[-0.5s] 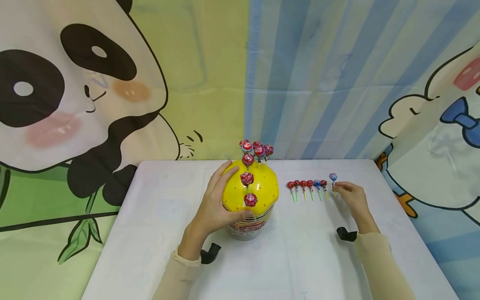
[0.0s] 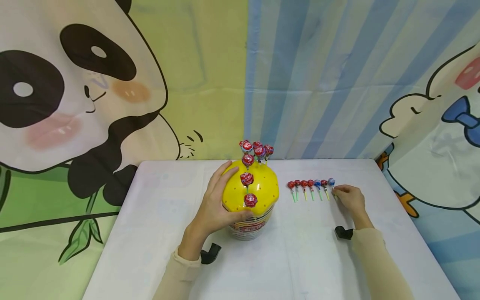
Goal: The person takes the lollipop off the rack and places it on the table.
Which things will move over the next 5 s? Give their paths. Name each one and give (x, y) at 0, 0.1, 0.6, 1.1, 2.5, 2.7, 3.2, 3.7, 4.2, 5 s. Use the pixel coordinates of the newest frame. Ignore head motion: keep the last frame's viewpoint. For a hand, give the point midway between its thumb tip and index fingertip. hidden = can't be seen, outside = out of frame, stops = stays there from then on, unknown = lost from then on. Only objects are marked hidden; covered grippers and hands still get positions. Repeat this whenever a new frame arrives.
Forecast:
dark red lollipop with yellow stick: (269, 152) (269, 152) (269, 152) (269, 152) (269, 152) (269, 152) (274, 145) (301, 150) (333, 163) (344, 181)
right hand: (334, 190) (333, 190) (334, 190) (334, 187) (267, 162) (265, 162) (270, 158) (297, 163) (330, 172) (345, 190)

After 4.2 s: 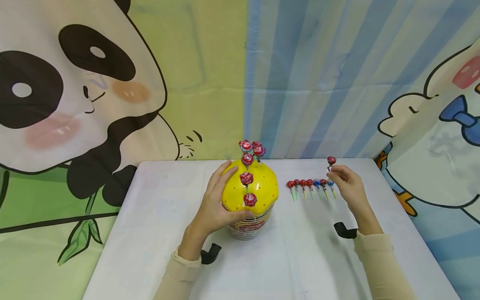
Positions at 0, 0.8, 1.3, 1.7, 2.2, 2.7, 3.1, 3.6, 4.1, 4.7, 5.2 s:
dark red lollipop with yellow stick: (331, 162) (342, 180) (337, 183) stops
red lollipop with dark wrapper twist: (250, 200) (250, 200) (250, 200) (250, 200) (250, 200) (250, 200) (250, 200) (250, 200) (250, 201) (263, 189) (296, 182)
right hand: (329, 171) (344, 190) (343, 191) (342, 191) (337, 180) (307, 172) (280, 187) (254, 208) (250, 208) (262, 197) (293, 191)

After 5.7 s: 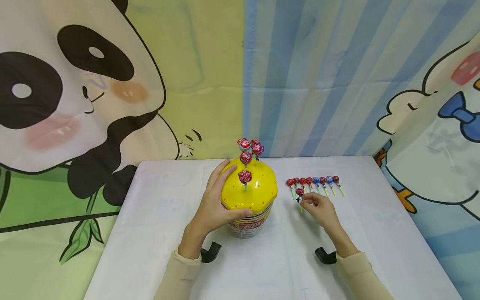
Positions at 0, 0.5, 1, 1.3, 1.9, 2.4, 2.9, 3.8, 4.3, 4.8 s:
red lollipop with dark wrapper twist: (300, 193) (297, 201) stops
purple and red wrapped lollipop: (257, 150) (257, 150) (257, 150) (257, 150) (257, 150) (257, 150) (257, 150) (258, 151) (277, 144) (304, 169)
right hand: (300, 201) (298, 209) (298, 209) (298, 209) (299, 208) (292, 187) (272, 168) (256, 161) (272, 158) (301, 181)

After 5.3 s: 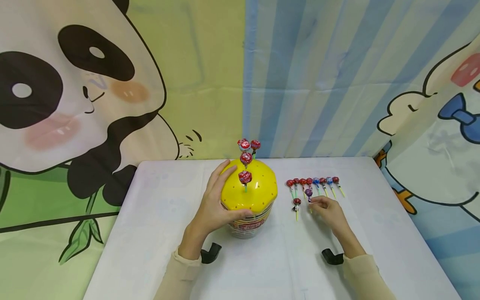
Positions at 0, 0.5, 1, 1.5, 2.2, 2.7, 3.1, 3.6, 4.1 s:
red lollipop with green stick: (245, 178) (245, 178) (245, 178) (245, 178) (245, 178) (245, 178) (245, 178) (248, 176) (276, 170)
right hand: (308, 203) (307, 212) (306, 212) (306, 203) (287, 182) (260, 184) (244, 190) (245, 188) (272, 183)

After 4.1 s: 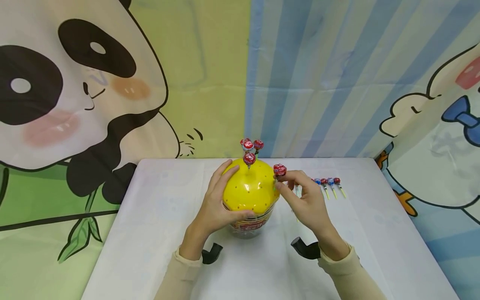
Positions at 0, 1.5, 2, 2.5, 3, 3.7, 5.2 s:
red lollipop with green stick: (280, 171) (314, 201) stops
red wrapped lollipop: (249, 159) (249, 159) (249, 159) (249, 159) (249, 159) (249, 160) (314, 175)
right hand: (275, 184) (315, 212) (314, 211) (315, 206) (294, 180) (250, 172) (311, 184)

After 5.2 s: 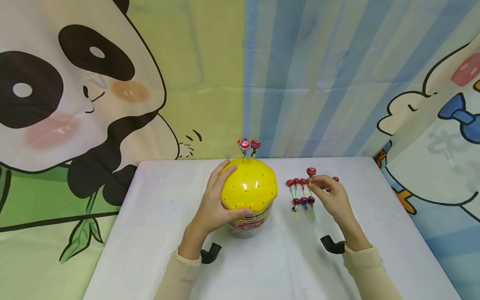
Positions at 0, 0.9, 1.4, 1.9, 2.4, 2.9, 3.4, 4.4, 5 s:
red wrapped lollipop: (311, 173) (320, 198) stops
red lollipop with dark wrapper twist: (255, 145) (255, 145) (255, 145) (255, 145) (255, 145) (255, 145) (255, 146) (295, 153) (322, 182)
right hand: (309, 183) (322, 209) (321, 210) (320, 203) (292, 172) (259, 157) (252, 155) (293, 163) (322, 188)

